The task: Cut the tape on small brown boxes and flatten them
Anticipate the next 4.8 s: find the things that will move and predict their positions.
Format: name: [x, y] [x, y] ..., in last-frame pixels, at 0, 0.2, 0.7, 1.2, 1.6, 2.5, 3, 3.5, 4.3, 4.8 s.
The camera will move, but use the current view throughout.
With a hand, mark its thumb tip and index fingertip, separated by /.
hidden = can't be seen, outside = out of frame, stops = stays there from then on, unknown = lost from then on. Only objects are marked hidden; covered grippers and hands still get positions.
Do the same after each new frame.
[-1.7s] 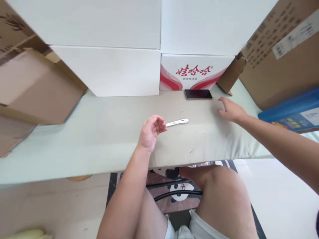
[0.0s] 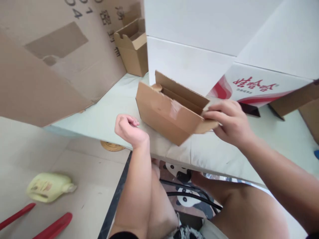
small brown cardboard box: [172, 112] [214, 131] [198, 125] [195, 126] [195, 129] [193, 130] [181, 116] [189, 104] [212, 127] [202, 130]
white utility knife: hidden hidden hidden hidden hidden hidden [245, 120] [270, 126] [255, 117] [236, 121]
left hand: [125, 115]/[132, 125] [158, 105]/[161, 112] [212, 114]/[206, 109] [206, 112]/[195, 112] [209, 114]/[196, 102] [196, 113]/[196, 109] [177, 106]/[179, 102] [189, 112]/[192, 115] [198, 135]/[194, 138] [228, 128]/[220, 120]
right hand: [211, 117]/[202, 118] [269, 142]/[262, 143] [278, 137]/[273, 123] [256, 138]/[261, 131] [255, 144]/[243, 139] [229, 129]/[225, 130] [237, 132]/[233, 129] [247, 137]/[238, 130] [254, 132]/[261, 135] [256, 131]/[257, 134]

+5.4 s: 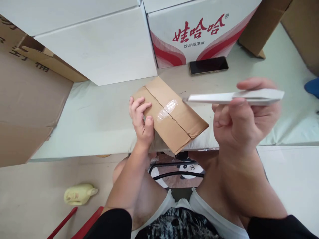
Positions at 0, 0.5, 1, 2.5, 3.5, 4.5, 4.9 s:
white utility knife: [234, 98] [200, 114] [210, 107] [194, 132] [195, 138] [206, 142] [214, 139]
right hand: [232, 99]/[226, 92] [211, 105]/[203, 114] [195, 105]/[210, 110] [180, 123]/[175, 123] [181, 129]/[179, 133] [191, 131]/[191, 138] [199, 130]/[193, 133]

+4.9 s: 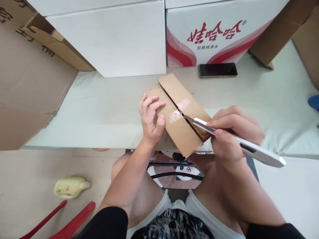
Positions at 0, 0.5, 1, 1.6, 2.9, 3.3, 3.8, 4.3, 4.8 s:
small brown cardboard box: [178, 114] [181, 114] [182, 114] [180, 114] [183, 111] [176, 112] [169, 121] stops
white utility knife: [232, 139] [249, 110] [213, 107] [205, 105] [203, 101] stops
left hand: [162, 116]/[164, 105] [162, 116]/[164, 105] [162, 115]/[165, 105] [162, 116]/[164, 105] [163, 115]/[166, 105] [138, 110]/[131, 94] [120, 109]/[142, 108] [111, 112]/[132, 124] [101, 112]/[132, 124]
right hand: [214, 130]/[208, 132] [288, 101]/[239, 102] [202, 101]/[205, 101] [198, 115]/[197, 106] [182, 151]/[183, 141] [189, 144]/[176, 122] [180, 152]/[180, 159] [177, 150]/[178, 150] [173, 151]/[174, 149]

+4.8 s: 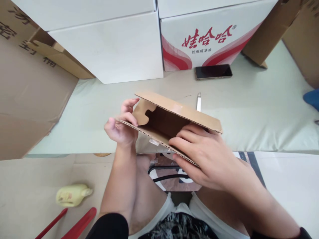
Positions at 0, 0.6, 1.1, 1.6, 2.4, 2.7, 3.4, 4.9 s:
small brown cardboard box: [168, 125] [170, 123] [167, 123] [166, 124] [166, 123] [165, 124] [162, 130] [159, 131]
left hand: [102, 118]/[132, 128] [111, 135]/[140, 133] [114, 135]/[146, 126] [114, 134]/[144, 129] [106, 111]/[139, 117] [102, 126]/[141, 128] [115, 145]/[143, 136] [129, 140]/[116, 124]
right hand: [173, 152]/[174, 151] [176, 150]/[176, 151] [184, 154]/[180, 158] [185, 152]/[188, 160] [183, 154]/[182, 159] [187, 161]/[179, 158] [197, 150]/[191, 162] [188, 144]/[180, 151]

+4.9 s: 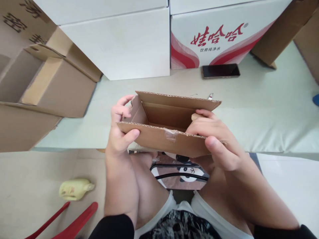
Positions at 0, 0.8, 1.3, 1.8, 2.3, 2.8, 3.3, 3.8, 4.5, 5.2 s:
small brown cardboard box: [169, 126] [180, 122] [158, 89] [156, 85] [171, 85] [165, 83] [149, 80] [165, 79] [160, 80] [160, 78]
left hand: [139, 135]/[126, 119] [142, 125]/[136, 96] [106, 105]/[120, 96] [111, 96]/[126, 91] [120, 97]/[130, 90] [117, 98]/[127, 91] [105, 101]/[117, 90] [114, 101]/[125, 90] [114, 101]/[127, 91] [111, 101]/[123, 93]
right hand: [203, 138]/[190, 147] [263, 121]/[252, 116] [220, 106]/[220, 99] [217, 122]/[211, 123] [221, 110]/[190, 108] [221, 113]/[187, 106] [218, 114]/[190, 115] [214, 120]/[177, 110] [203, 117]/[182, 107] [206, 111]/[213, 86]

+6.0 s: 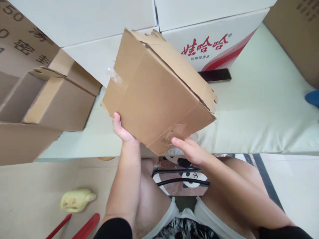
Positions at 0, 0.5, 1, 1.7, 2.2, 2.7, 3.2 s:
small brown cardboard box: [159, 91] [154, 91] [152, 97] [149, 97] [156, 93] [155, 94] [159, 93]
left hand: [115, 112]/[126, 100] [111, 113]/[123, 102] [117, 117]/[121, 106] [117, 122]/[112, 103] [118, 127]/[114, 103] [115, 129]/[110, 104] [114, 127]/[111, 106]
right hand: [170, 136]/[158, 137] [160, 146]/[158, 152] [164, 140]/[167, 146] [186, 120]/[189, 110] [197, 116]/[204, 105] [208, 111]/[217, 101] [205, 106]/[202, 102]

